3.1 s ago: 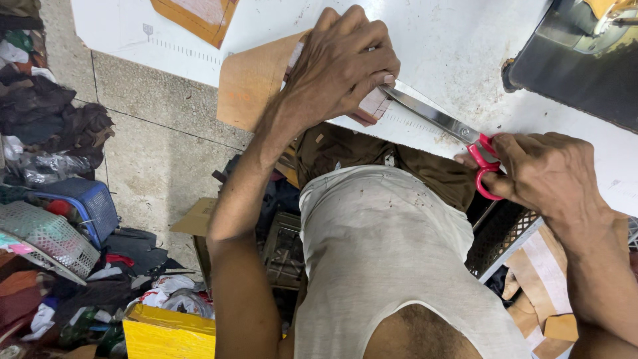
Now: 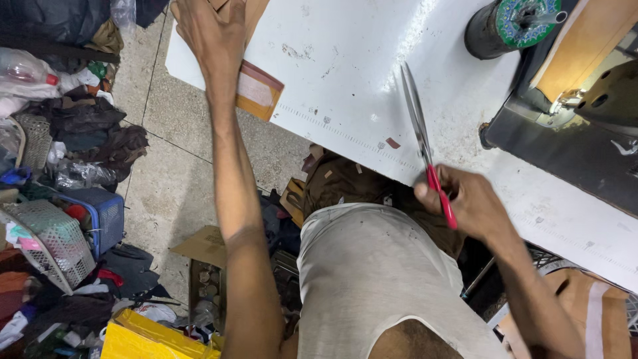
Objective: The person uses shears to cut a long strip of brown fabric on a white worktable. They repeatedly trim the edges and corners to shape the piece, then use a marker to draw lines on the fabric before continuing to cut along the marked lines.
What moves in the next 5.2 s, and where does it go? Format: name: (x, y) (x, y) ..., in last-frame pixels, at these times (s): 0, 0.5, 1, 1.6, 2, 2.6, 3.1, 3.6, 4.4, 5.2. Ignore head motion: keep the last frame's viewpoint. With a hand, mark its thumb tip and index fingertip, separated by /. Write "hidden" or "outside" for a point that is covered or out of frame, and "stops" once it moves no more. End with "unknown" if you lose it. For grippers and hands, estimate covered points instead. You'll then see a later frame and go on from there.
red-handled shears: (425, 152) (376, 40) (384, 94) (458, 171) (465, 170) (468, 175) (431, 199) (425, 190) (385, 195) (379, 190)
tan leather strip with pale lining and maroon edge: (256, 91) (256, 91) (256, 91) outside (386, 74) (388, 56) (389, 43) (407, 71) stops
right hand: (417, 190)/(426, 190) (363, 75)/(405, 98) (391, 128)/(408, 136) (449, 202)/(450, 206) (450, 198)/(450, 205) (450, 206)/(455, 214) (428, 235)/(456, 241) (426, 224)/(436, 232) (400, 229)/(398, 237) (392, 215)/(391, 231)

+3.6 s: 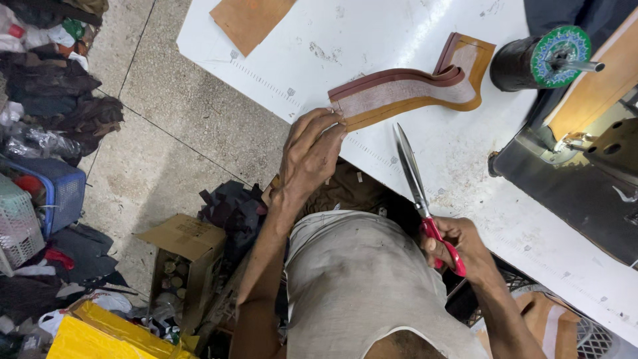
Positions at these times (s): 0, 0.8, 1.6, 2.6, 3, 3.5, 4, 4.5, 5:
red-handled shears: (424, 207) (384, 208) (380, 203) (380, 202) (378, 201) (414, 203) (418, 146) (401, 220) (451, 233)
tan leather strip with pale lining and maroon edge: (424, 90) (424, 92) (422, 93) (425, 96) (424, 97) (427, 98) (428, 99) (429, 115) (312, 75)
left hand: (341, 135)/(342, 125) (347, 124)/(347, 119) (345, 137)/(346, 130) (344, 136)/(345, 132) (344, 135)/(343, 132) (338, 117)/(337, 110) (341, 109)/(338, 106) (352, 137)/(346, 135) (293, 88)/(283, 44)
right hand: (423, 242)/(428, 249) (399, 245)/(391, 251) (392, 230)/(386, 245) (387, 228)/(389, 247) (377, 230)/(388, 247) (406, 238)/(436, 233) (443, 178)/(466, 157) (408, 247)/(434, 239) (429, 255)/(453, 261)

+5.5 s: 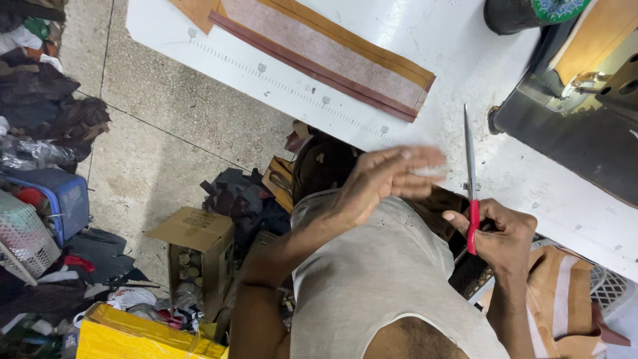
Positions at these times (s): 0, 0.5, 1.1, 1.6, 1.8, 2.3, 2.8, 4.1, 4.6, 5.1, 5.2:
red-handled shears: (472, 186) (484, 154) (486, 133) (486, 129) (483, 139) (479, 142) (480, 164) (409, 169) (463, 187) (447, 191) (440, 192)
tan leather strip with pale lining and maroon edge: (321, 52) (311, 46) (309, 49) (311, 51) (310, 52) (311, 53) (316, 54) (313, 54) (319, 91) (363, 51) (364, 49)
left hand: (402, 156)/(418, 147) (406, 75)/(425, 71) (422, 70)/(421, 74) (425, 78)/(420, 77) (420, 88)/(418, 86) (417, 91)/(415, 89) (399, 74)/(409, 77) (394, 85)/(391, 90) (358, 92)/(365, 75) outside/(323, 1) outside
right hand: (450, 213)/(472, 217) (482, 189)/(513, 169) (502, 169)/(529, 145) (508, 176)/(530, 140) (500, 182)/(524, 150) (500, 186)/(525, 156) (477, 206)/(503, 200) (413, 199)/(414, 215) (469, 224)/(451, 228) (436, 221)/(434, 228) (429, 223)/(430, 232)

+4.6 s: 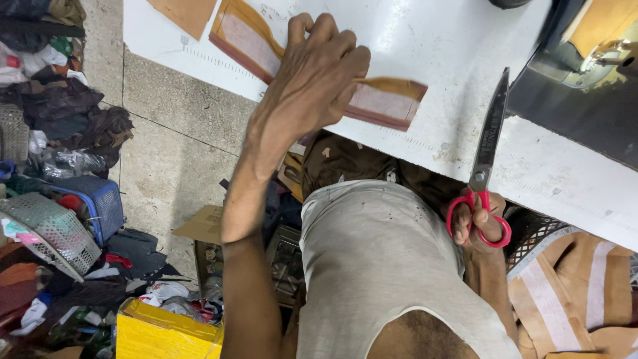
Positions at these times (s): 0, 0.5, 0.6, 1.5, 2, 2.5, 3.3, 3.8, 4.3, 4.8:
red-handled shears: (480, 175) (463, 180) (455, 181) (426, 191) (423, 189) (408, 194) (413, 193) (451, 188) (467, 130) (461, 132)
tan leather strip with pale lining and maroon edge: (319, 85) (364, 39) (362, 37) (386, 62) (387, 62) (387, 60) (390, 69) (390, 70) (387, 63) (381, 56)
left hand: (359, 83)/(365, 65) outside outside (373, 118)/(379, 106) (375, 126)/(379, 112) (370, 123)/(377, 114) (375, 127)/(378, 118) (377, 97)/(373, 92) (375, 95)/(374, 88) (355, 93)/(355, 90)
right hand: (488, 214)/(469, 218) (452, 211)/(450, 218) (444, 214)/(446, 222) (454, 229)/(439, 231) (461, 216)/(435, 235) (424, 230)/(415, 240) (425, 228)/(421, 238) (439, 228)/(469, 220) (503, 163)/(529, 134) (497, 163)/(511, 144)

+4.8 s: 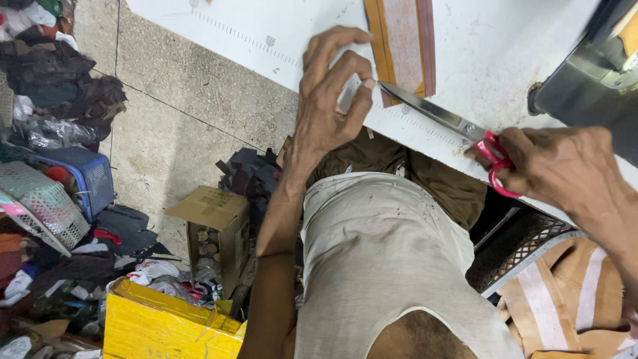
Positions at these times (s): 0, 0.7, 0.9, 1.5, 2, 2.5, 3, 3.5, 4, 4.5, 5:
red-handled shears: (469, 129) (491, 164) (483, 166) (479, 162) (489, 131) (496, 116) (503, 103) (509, 101) (506, 105) (505, 106) (465, 150)
tan leather strip with pale lining and maroon edge: (404, 40) (404, 40) (393, 40) (341, 109) (396, 73) (389, 87) (385, 89) (388, 89) (384, 90) (382, 90) (386, 78)
left hand: (364, 79)/(366, 77) (364, 95)/(370, 84) (389, 58)/(419, 26) (308, 98)/(305, 45) (392, 59)/(421, 30) (412, 39)/(428, 30) (407, 35)/(430, 36) (422, 39)/(427, 40) (426, 28)/(422, 31) (427, 28)/(419, 33) (424, 16)/(418, 19)
right hand: (503, 163)/(519, 144) (465, 196)/(491, 202) (455, 197)/(478, 203) (450, 191)/(470, 199) (475, 165)/(520, 168) (493, 159)/(540, 143) (522, 148)/(555, 123) (530, 143)/(561, 125) (529, 142)/(546, 118) (530, 151)/(547, 132) (458, 187)/(457, 195)

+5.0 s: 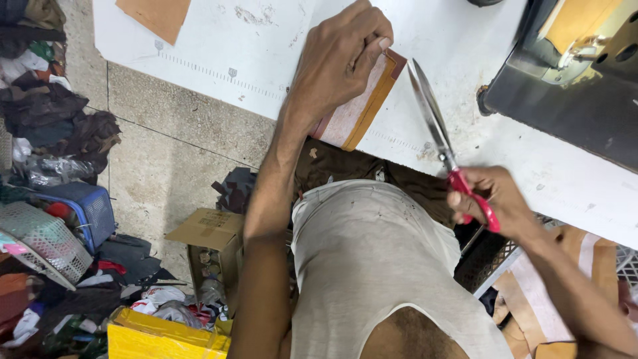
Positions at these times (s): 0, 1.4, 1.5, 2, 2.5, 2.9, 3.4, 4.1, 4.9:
red-handled shears: (447, 158) (387, 122) (393, 123) (565, 174) (623, 162) stops
tan leather strip with pale lining and maroon edge: (361, 100) (351, 98) (351, 98) (346, 90) (355, 111) (393, 49) (393, 49) (362, 68) (341, 67)
black spool-shaped pot with green top: (484, 2) (484, 2) (484, 2) (484, 2) (484, 2) (484, 2) (484, 2) (484, 2) (430, 4)
left hand: (390, 39)/(385, 43) (374, 27)/(372, 27) (367, 18)/(368, 22) (304, 140)/(290, 145) (328, 120)/(345, 122) (413, 208)/(403, 198) (396, 179)/(386, 167) (306, 102)/(313, 91) (447, 45)/outside
right hand: (444, 194)/(445, 201) (399, 142)/(390, 168) (397, 144)/(396, 168) (524, 184)/(540, 182) (512, 156)/(534, 128) (309, 253)/(298, 205) (393, 157)/(409, 133) outside outside

